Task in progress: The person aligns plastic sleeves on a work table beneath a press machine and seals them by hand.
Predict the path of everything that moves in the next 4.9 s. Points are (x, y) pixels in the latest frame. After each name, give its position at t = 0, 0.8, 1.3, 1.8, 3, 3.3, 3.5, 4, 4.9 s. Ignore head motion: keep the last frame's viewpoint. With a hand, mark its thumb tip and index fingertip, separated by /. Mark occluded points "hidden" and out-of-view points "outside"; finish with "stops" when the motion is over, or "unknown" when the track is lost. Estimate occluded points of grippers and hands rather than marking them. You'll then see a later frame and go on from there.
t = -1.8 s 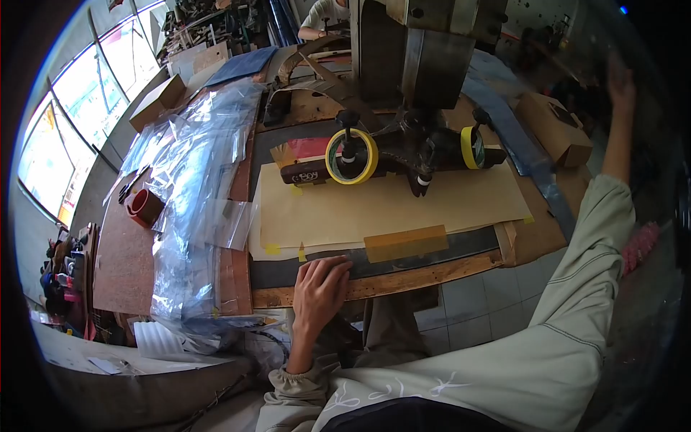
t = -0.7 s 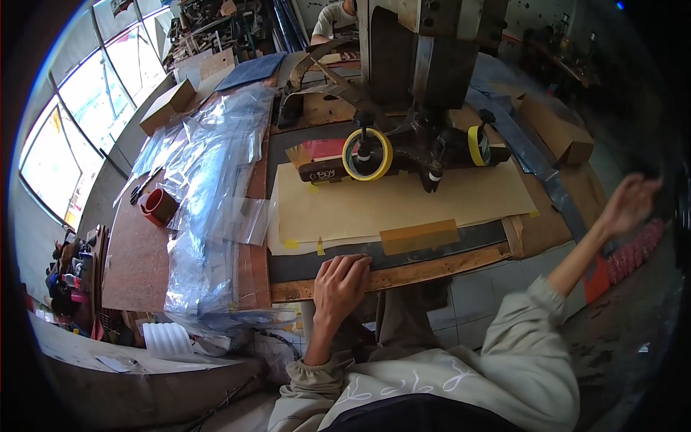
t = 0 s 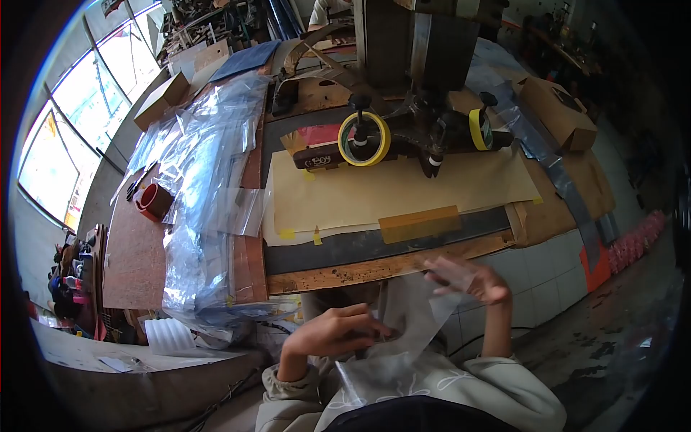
clear plastic sleeve: (408, 329) (379, 303) (382, 249) (368, 228) (371, 243) (375, 247) (382, 252) (375, 249) (381, 236)
left hand: (372, 343)/(386, 326) (361, 284)/(351, 255) (396, 259)/(388, 232) (356, 225)/(345, 193) (341, 207)/(352, 211) (356, 224)/(350, 211) (384, 272)/(365, 222) (363, 311)/(343, 299) (384, 295)/(381, 277)
right hand: (500, 296)/(440, 262) (399, 349)/(398, 307) (409, 242)/(411, 232) (379, 212)/(379, 193) (390, 233)/(386, 224) (432, 283)/(416, 287) (398, 289)/(386, 270) (389, 287)/(383, 252) (367, 247)/(388, 209)

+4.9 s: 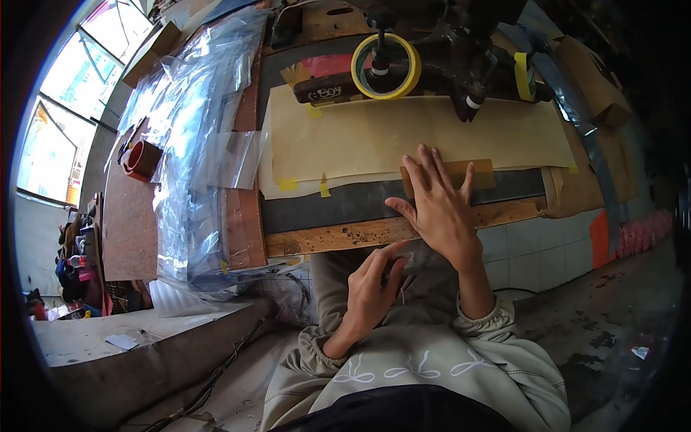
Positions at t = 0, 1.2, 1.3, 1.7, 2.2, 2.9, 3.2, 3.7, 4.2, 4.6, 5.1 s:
clear plastic sleeve: (404, 189) (403, 182) (402, 181) (403, 181) (403, 179) (401, 175) (404, 164) (410, 180) stops
left hand: (403, 262)/(402, 241) (394, 247)/(388, 232) (392, 245)/(386, 230) (394, 244)/(386, 229) (393, 243)/(387, 227) (394, 226)/(392, 209) (396, 213)/(396, 200) (399, 216)/(396, 210) (397, 222)/(394, 212) (392, 225)/(394, 206) (393, 227)/(393, 206)
right hand: (385, 202)/(412, 156) (377, 178)/(404, 139) stops

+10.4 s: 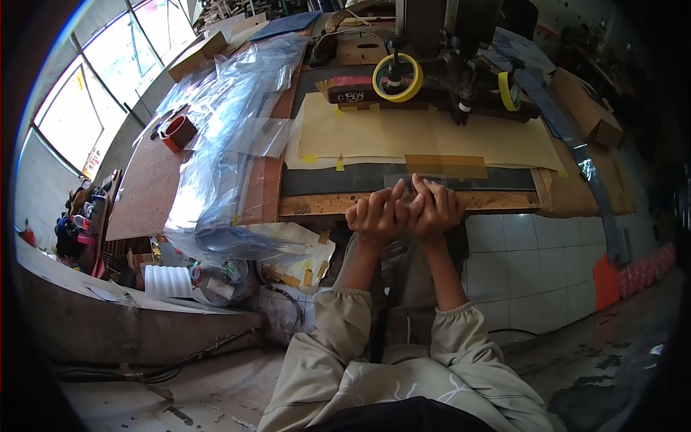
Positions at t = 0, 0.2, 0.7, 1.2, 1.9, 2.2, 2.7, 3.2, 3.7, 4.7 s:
clear plastic sleeve: (409, 161) (410, 161) (410, 162) (410, 161) (409, 161) (409, 160) (412, 155) (411, 189) (418, 175) (411, 186)
right hand: (420, 194)/(417, 176) (420, 194)/(417, 176) (420, 194)/(418, 175) (421, 194)/(418, 175) (419, 194)/(417, 175) (417, 194)/(417, 176) (427, 184)/(428, 170) (440, 195)/(441, 191) (410, 141)/(407, 123) (397, 173)/(402, 144)

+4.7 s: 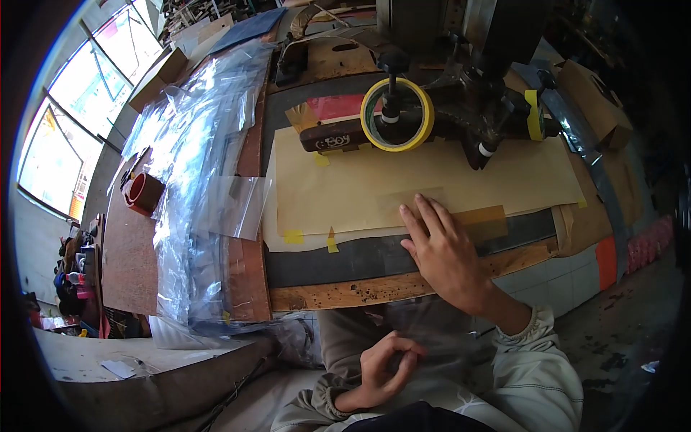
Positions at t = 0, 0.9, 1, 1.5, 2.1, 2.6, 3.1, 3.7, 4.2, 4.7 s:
clear plastic sleeve: (421, 270) (422, 231) stops
left hand: (411, 350)/(416, 349) (398, 293)/(406, 291) (400, 291)/(407, 290) (399, 291)/(407, 288) (397, 295)/(407, 290) (405, 301)/(410, 291) (406, 299)/(409, 289) (404, 300)/(403, 291) (407, 298)/(409, 288) (402, 295)/(405, 286)
right hand: (402, 245)/(406, 207) (402, 185)/(403, 159) (400, 185)/(401, 159) (401, 183)/(402, 157) (395, 189)/(407, 159) (388, 202)/(404, 156) (387, 195)/(402, 153) (388, 194)/(402, 151) (390, 194)/(402, 151) (392, 193)/(405, 165)

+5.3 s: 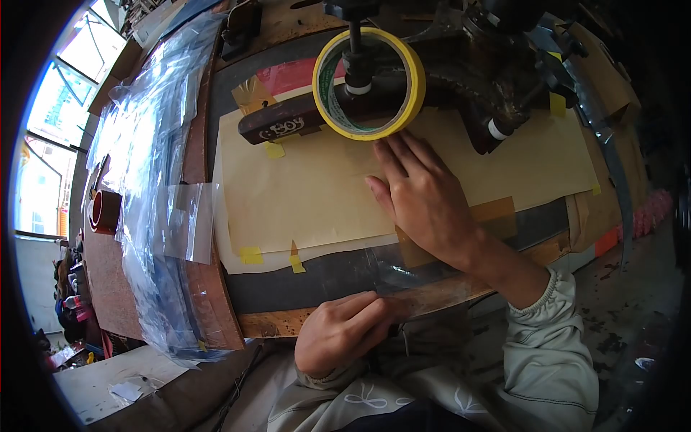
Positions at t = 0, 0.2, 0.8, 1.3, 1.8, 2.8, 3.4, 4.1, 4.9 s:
clear plastic sleeve: (404, 235) (404, 235) (404, 235) (403, 235) (403, 236) (401, 249) (404, 251) (401, 253) (402, 258)
left hand: (385, 321)/(395, 309) (381, 314)/(393, 309) (378, 312)/(389, 307) (379, 311)/(392, 305) (388, 310)/(398, 307) (387, 285)/(382, 265) (391, 286)/(381, 268) (387, 286)/(378, 274) (387, 285)/(374, 278)
right hand: (369, 184)/(384, 145) (374, 179)/(381, 139) (373, 177)/(381, 140) (369, 179)/(385, 143) (371, 177)/(384, 141) (415, 294)/(424, 259) stops

